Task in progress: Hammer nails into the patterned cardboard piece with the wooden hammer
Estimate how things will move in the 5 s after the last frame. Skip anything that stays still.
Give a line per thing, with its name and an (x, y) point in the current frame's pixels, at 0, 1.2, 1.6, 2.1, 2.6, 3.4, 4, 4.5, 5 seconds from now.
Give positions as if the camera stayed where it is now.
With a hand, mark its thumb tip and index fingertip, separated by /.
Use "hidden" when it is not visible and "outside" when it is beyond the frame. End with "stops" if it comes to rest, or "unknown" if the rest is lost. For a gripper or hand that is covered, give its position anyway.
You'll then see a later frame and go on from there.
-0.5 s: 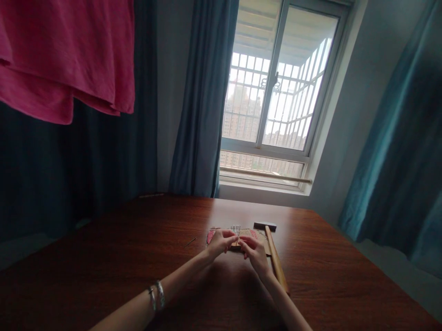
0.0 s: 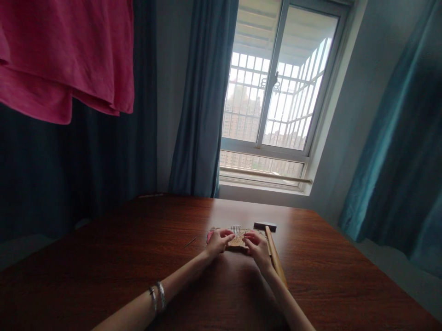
wooden-handled hammer: (273, 252) (273, 252) (273, 252) (273, 252) (273, 250) (274, 238) (265, 239) stops
left hand: (234, 234)/(234, 237) (228, 231)/(228, 227) (242, 229)/(241, 223) (242, 229)/(241, 228) stops
right hand: (245, 238)/(244, 237) (243, 230)/(240, 230) (243, 231)/(241, 231) (243, 232)/(241, 232) (272, 233)/(272, 229) (267, 233)/(268, 236) (263, 238)/(264, 243) stops

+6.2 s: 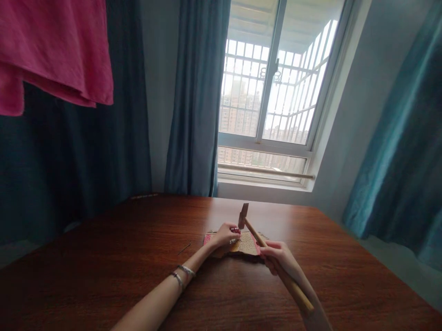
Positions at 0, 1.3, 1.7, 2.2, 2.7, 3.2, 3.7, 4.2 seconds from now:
wooden-handled hammer: (265, 248) (266, 246) (266, 248) (267, 246) (267, 247) (274, 251) (276, 254) (278, 255)
right hand: (262, 249)/(264, 255) (263, 248)/(263, 252) (263, 248)/(263, 252) (263, 248)/(265, 254) (265, 247)/(266, 253) (270, 248)/(267, 248) (273, 250)/(270, 248) (276, 252)/(274, 250)

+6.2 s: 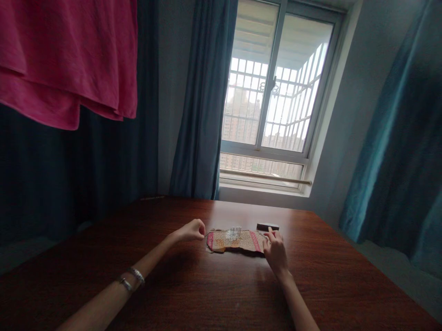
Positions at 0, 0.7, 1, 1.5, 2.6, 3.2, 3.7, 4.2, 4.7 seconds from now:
wooden-handled hammer: (276, 255) (276, 255) (276, 255) (276, 255) (276, 255) (276, 255) (276, 252) (278, 249) (266, 239)
small metal nail: hidden (240, 242) (247, 232) (242, 230) stops
left hand: (204, 238)/(203, 238) (240, 243)/(240, 245) (230, 217)/(233, 221) (232, 213)/(238, 219) (243, 228)/(243, 228) stops
right hand: (267, 239)/(263, 234) (243, 241)/(240, 242) (249, 228)/(247, 229) (244, 227)/(242, 228) (243, 231)/(241, 231) (243, 232)/(240, 233) (275, 240)/(279, 242) (275, 242)/(276, 247) (263, 234)/(262, 239)

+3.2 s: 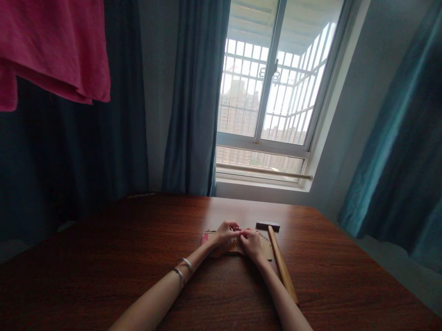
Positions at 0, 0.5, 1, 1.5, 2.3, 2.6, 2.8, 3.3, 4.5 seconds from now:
wooden-handled hammer: (277, 254) (277, 254) (279, 251) (267, 243) stops
right hand: (241, 234)/(237, 235) (277, 243)/(281, 245) (277, 245)/(277, 249) (264, 240)/(264, 245) (262, 244)/(265, 252) stops

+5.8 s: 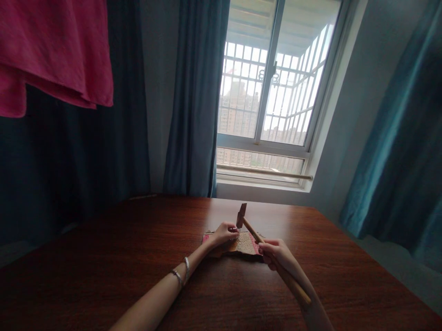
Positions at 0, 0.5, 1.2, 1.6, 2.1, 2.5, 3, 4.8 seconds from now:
wooden-handled hammer: (263, 246) (275, 244) (281, 253) stops
patterned cardboard piece: (236, 244) (236, 244) (236, 244) (236, 243) (236, 243) (236, 243) (237, 244) (251, 224)
left hand: (239, 234)/(238, 235) (239, 235)/(240, 230) (221, 241)/(226, 228) (225, 249)/(228, 232) (226, 250)/(230, 233) (225, 251)/(230, 233) (226, 252)/(234, 231) (216, 201)/(218, 203)
right hand: (261, 245)/(263, 252) (272, 243)/(271, 245) (280, 249)/(277, 247) (281, 251)/(280, 248) (262, 233)/(260, 227) (246, 239)/(244, 234) (247, 240)/(245, 232) (267, 222)/(263, 221)

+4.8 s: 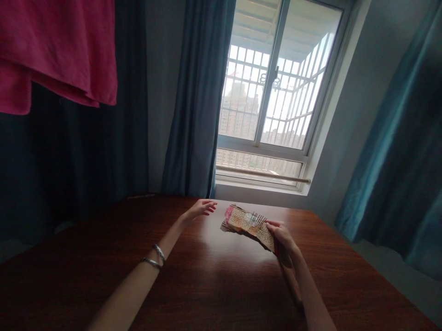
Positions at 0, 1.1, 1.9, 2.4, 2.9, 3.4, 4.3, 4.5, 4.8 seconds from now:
wooden-handled hammer: (283, 262) (283, 262) (207, 248) (166, 240) (129, 249) (129, 248) (142, 238) (146, 234) (150, 230)
patterned cardboard piece: (250, 226) (318, 250) (301, 246) (249, 234) (202, 234) (191, 237) stops
left hand: (216, 203)/(218, 205) (274, 244)/(264, 232) unknown
right hand: (266, 225)/(263, 223) (317, 250)/(337, 259) (297, 247)/(314, 250) (247, 239)/(260, 234) (204, 243)/(216, 230) (197, 245)/(204, 233) (196, 246)/(204, 234) (197, 247)/(203, 235) (201, 246)/(206, 232)

